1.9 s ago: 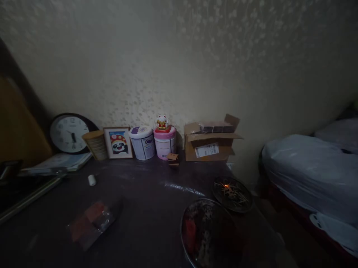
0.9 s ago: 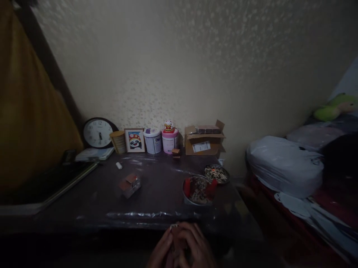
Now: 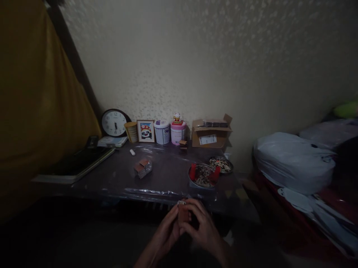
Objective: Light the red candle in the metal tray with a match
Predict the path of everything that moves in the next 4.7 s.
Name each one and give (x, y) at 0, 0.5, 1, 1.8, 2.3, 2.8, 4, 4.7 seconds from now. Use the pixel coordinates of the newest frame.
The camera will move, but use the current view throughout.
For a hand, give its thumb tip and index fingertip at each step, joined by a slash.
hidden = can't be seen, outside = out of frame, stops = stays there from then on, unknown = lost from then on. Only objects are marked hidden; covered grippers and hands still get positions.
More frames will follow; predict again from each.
small brown matchbox: (183, 213) (182, 223) (180, 224) (182, 221) (181, 213) (182, 212) stops
left hand: (178, 209)/(183, 203) (181, 213)/(190, 219) (179, 215)/(188, 212) (179, 212)/(186, 206) (176, 206)/(182, 198) (177, 206)/(182, 198) (179, 206)/(183, 200) (180, 207)/(185, 200)
right hand: (186, 218)/(182, 209) (191, 218)/(187, 221) (196, 222)/(192, 225) (191, 215)/(189, 218) (190, 212)/(190, 203) (186, 219)/(186, 202) stops

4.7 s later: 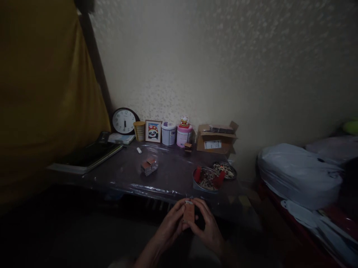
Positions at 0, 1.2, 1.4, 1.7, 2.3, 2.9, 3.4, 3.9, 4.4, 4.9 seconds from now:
small brown matchbox: (189, 212) (192, 211) (192, 211) (191, 210) (189, 204) (190, 203) (189, 201) (177, 195) (176, 193) (176, 192)
wooden matchstick: hidden hidden hidden hidden (198, 199) (195, 198) (193, 197) (210, 186) (212, 182) (209, 175)
left hand: (185, 206)/(189, 201) (189, 217)/(191, 201) (189, 218)/(191, 201) (188, 214)/(189, 199) (185, 206)/(186, 197) (185, 202)/(186, 199) (184, 200)/(184, 199) (174, 194)/(175, 195) (172, 191)/(173, 193) unknown
right hand: (190, 220)/(190, 202) (193, 217)/(192, 204) (193, 218)/(192, 204) (195, 218)/(195, 202) (205, 202)/(203, 201) (202, 204)/(199, 202) (202, 202)/(196, 200) (218, 190)/(215, 191) (216, 184)/(216, 185) (212, 177)/(213, 177)

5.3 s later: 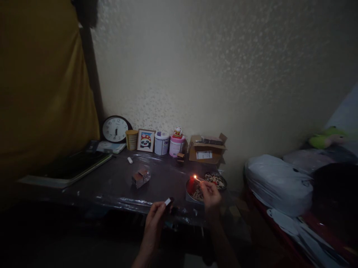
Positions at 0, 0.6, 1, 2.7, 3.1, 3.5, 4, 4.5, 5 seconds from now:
small brown matchbox: (168, 203) (168, 203) (169, 204) (167, 205) (167, 206) (166, 206) (169, 208) (182, 222) (180, 223)
wooden matchstick: (198, 179) (196, 179) (196, 178) (238, 176) (227, 181) (217, 176) hidden hidden hidden
left hand: (165, 204)/(167, 206) (165, 205)/(166, 207) (165, 204)/(166, 206) (164, 205)/(166, 207) (164, 205)/(164, 207) (163, 204)/(162, 207) (166, 206)/(167, 208) (183, 227)/(180, 222) (180, 226)/(179, 222)
right hand: (202, 183)/(203, 184) (200, 181)/(200, 182) (200, 181)/(200, 182) (248, 175)/(245, 181) (228, 181)/(229, 184) (217, 174)/(218, 177) (227, 186)/(223, 188) (185, 228)/(185, 221) (183, 227)/(182, 221)

